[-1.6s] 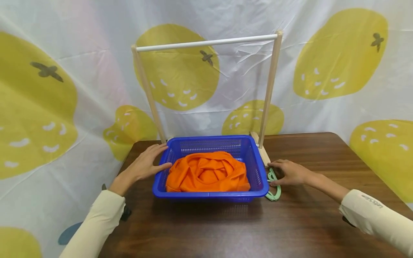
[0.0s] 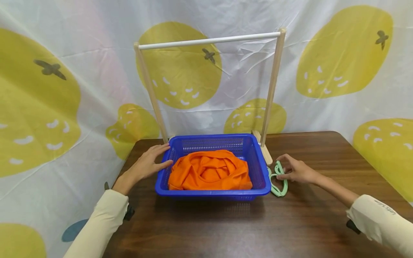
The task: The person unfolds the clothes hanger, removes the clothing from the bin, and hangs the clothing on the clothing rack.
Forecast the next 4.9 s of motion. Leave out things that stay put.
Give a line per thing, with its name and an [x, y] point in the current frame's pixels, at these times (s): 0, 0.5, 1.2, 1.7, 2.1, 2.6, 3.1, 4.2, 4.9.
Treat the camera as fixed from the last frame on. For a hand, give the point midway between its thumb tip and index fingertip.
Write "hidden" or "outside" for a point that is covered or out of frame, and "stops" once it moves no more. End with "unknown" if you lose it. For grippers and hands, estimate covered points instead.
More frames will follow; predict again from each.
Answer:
light green folding clothes hanger: [279, 183] [280, 172] [281, 149] [260, 145] [239, 145] [219, 143] [207, 144] [208, 143] [210, 138]
right hand: [275, 167] [281, 156] [285, 134] [264, 129] [243, 131] [224, 130] [213, 130] [221, 121] [226, 113]

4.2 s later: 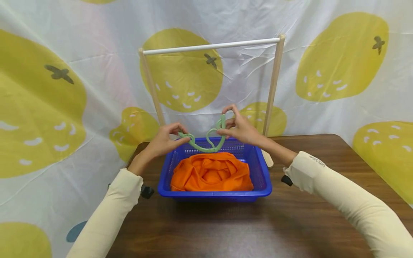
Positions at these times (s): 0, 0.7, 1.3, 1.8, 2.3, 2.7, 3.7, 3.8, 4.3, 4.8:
light green folding clothes hanger: [210, 145] [212, 140] [211, 137] [210, 136] [206, 132] [206, 130] [206, 130] [207, 130] [211, 132] [211, 134]
left hand: [192, 137] [187, 146] [195, 140] [193, 141] [189, 137] [190, 138] [192, 140] [193, 140] [196, 141] [196, 141]
right hand: [222, 124] [228, 116] [229, 114] [231, 114] [231, 125] [233, 136] [227, 140] [224, 139] [215, 134] [215, 134]

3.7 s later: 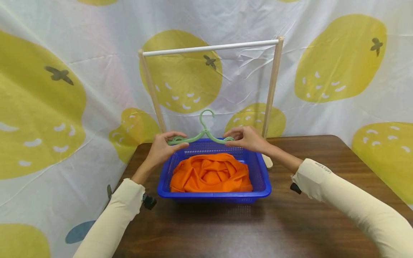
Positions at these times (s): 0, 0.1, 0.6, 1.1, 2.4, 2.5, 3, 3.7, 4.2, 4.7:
light green folding clothes hanger: [205, 131] [207, 131] [210, 133] [210, 135] [206, 140] [206, 140] [211, 138] [213, 135] [216, 131] [216, 130]
left hand: [191, 141] [192, 141] [195, 142] [195, 142] [203, 139] [203, 138] [184, 126] [170, 129] [163, 135] [165, 142]
right hand: [226, 141] [224, 140] [214, 134] [214, 135] [210, 139] [210, 139] [215, 137] [216, 134] [219, 129] [220, 128]

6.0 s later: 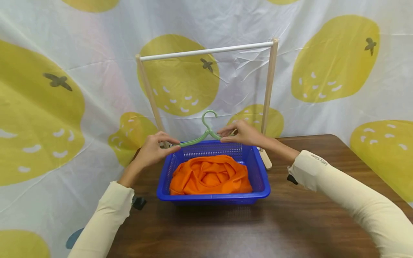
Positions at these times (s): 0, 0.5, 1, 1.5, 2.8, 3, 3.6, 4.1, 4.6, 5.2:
light green folding clothes hanger: [208, 131] [207, 132] [197, 135] [196, 137] [195, 137] [195, 138] [188, 137] [185, 135] [191, 135] [199, 134]
left hand: [184, 146] [190, 142] [200, 137] [199, 138] [199, 139] [198, 140] [192, 139] [189, 137] [194, 138] [197, 141]
right hand: [220, 137] [221, 138] [212, 141] [218, 141] [209, 131] [214, 126] [234, 119] [241, 130] [232, 135] [227, 139]

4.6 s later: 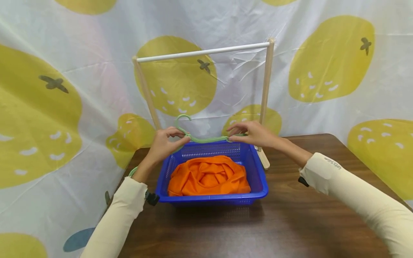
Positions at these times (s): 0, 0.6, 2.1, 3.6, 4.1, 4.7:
light green folding clothes hanger: [188, 136] [197, 135] [235, 130] [237, 133] [229, 134] [215, 138]
orange shirt: [209, 177] [209, 177] [209, 177] [207, 175] [206, 172] [203, 170]
left hand: [192, 139] [195, 141] [181, 147] [187, 153] [196, 145] [205, 143]
right hand: [230, 136] [225, 140] [237, 130] [238, 133] [230, 134] [217, 138]

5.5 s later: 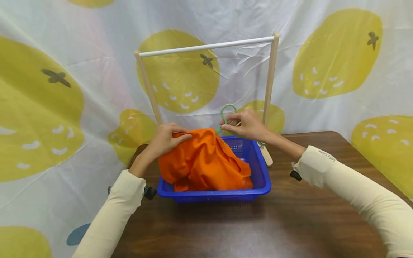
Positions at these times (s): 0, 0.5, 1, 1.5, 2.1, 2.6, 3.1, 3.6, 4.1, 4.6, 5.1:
light green folding clothes hanger: [222, 127] [215, 130] [213, 128] [213, 130] [201, 127] [192, 125] [187, 132] [188, 130] [194, 130] [199, 131] [195, 130]
left hand: [194, 135] [206, 136] [212, 133] [214, 133] [203, 129] [194, 127] [189, 133] [190, 132] [195, 132] stops
right hand: [223, 127] [215, 130] [213, 129] [218, 134] [228, 145] [239, 149] [252, 134] [249, 134] [236, 137] [219, 138] [234, 133]

